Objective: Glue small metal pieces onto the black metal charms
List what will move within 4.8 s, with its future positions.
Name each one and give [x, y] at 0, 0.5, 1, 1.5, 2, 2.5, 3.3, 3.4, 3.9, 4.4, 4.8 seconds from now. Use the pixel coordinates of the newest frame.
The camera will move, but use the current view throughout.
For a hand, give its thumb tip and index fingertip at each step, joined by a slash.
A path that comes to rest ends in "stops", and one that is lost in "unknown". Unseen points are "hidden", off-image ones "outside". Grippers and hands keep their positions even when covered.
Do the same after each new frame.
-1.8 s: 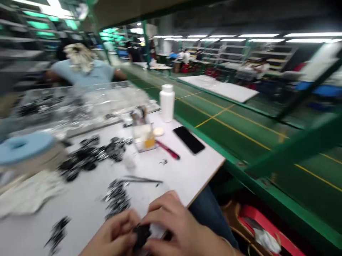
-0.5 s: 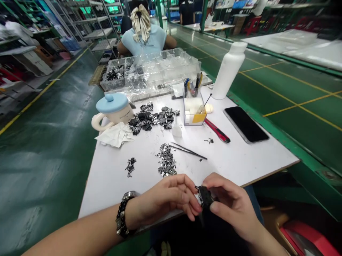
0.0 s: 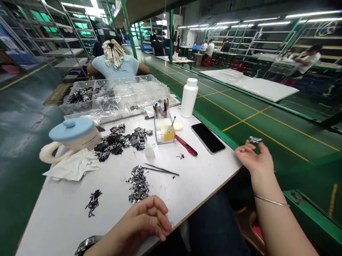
black metal charm: hidden hidden hidden [143, 194] [150, 196] [156, 200] [153, 194] stops
small translucent glue bottle: [149, 150] [149, 150] [149, 150] [149, 150] [149, 150] [149, 156] [177, 160] stops
left hand: [160, 223]/[167, 215] [122, 187]/[124, 180] [108, 163]/[111, 160] [130, 202]/[140, 195] [154, 206]/[148, 186] [158, 209]/[156, 189] [155, 204]/[152, 188] stops
right hand: [251, 139]/[244, 143] [208, 172]/[210, 167] [200, 185]/[196, 181] [170, 187]/[163, 176] [152, 194]/[158, 189] [145, 159]/[152, 150] [164, 160]/[172, 163] [165, 161]/[172, 164] [163, 162]/[172, 165] [164, 162]/[172, 164] [166, 161]/[172, 164]

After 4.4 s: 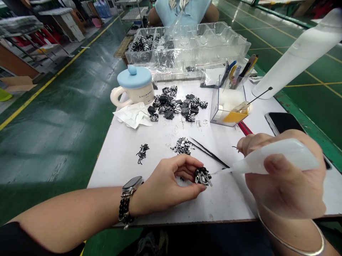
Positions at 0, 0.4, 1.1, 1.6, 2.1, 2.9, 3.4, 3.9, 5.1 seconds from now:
black metal charm: [203, 177] [203, 177] [203, 176] [209, 196] [208, 197] [203, 178] [212, 209] [211, 202] [208, 199]
small translucent glue bottle: [277, 158] [278, 158] [298, 141] [203, 130] stops
left hand: [205, 190]/[203, 169] [205, 189]/[203, 168] [205, 189]/[202, 169] [207, 208]/[211, 186] [206, 209]/[213, 189] [205, 192]/[205, 169] [213, 224]/[216, 197] [210, 216]/[214, 193] [210, 220]/[213, 186]
right hand: [265, 155]/[271, 162] [270, 154]/[271, 162] [292, 133]/[292, 141] [206, 133]/[214, 128] [194, 148]/[194, 151] [222, 144]/[219, 149] [206, 158]/[200, 158] [199, 155]/[199, 157] [220, 184]/[219, 181]

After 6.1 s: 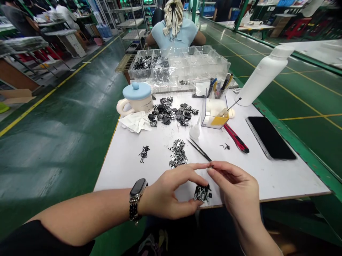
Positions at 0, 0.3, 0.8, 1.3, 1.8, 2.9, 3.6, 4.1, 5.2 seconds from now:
black metal charm: [203, 193] [199, 182] [199, 182] [198, 181] [200, 183] [199, 183] [200, 187] [200, 185] [202, 189]
tiny metal piece: [211, 166] [214, 178] [205, 181] [203, 181] [205, 181] [204, 184] [205, 187] hidden hidden
left hand: [199, 202]/[210, 188] [195, 192]/[205, 174] [195, 191]/[207, 174] [198, 191]/[204, 171] [197, 192]/[205, 173] [198, 192]/[205, 173] [201, 197]/[207, 177] [201, 197]/[208, 177] [204, 204]/[210, 180]
right hand: [210, 171]/[212, 164] [213, 183]/[216, 174] [205, 185]/[206, 180] [207, 183]/[205, 182] [210, 185]/[210, 184] [210, 187]/[207, 187] [212, 194]/[208, 196] [213, 193]/[205, 196] [214, 191]/[216, 203]

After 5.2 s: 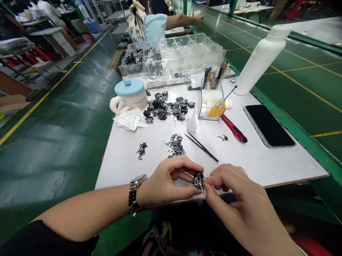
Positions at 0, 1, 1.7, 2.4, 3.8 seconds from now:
black metal charm: [199, 181] [198, 182] [199, 183] [200, 184] [201, 174]
left hand: [202, 195]/[207, 172] [201, 198]/[205, 172] [201, 199]/[203, 173] [203, 200]/[203, 175] [202, 183]/[200, 168]
right hand: [211, 183]/[214, 194] [206, 183]/[206, 189] [206, 182]/[204, 186] [205, 184]/[204, 181] [201, 193]/[204, 182]

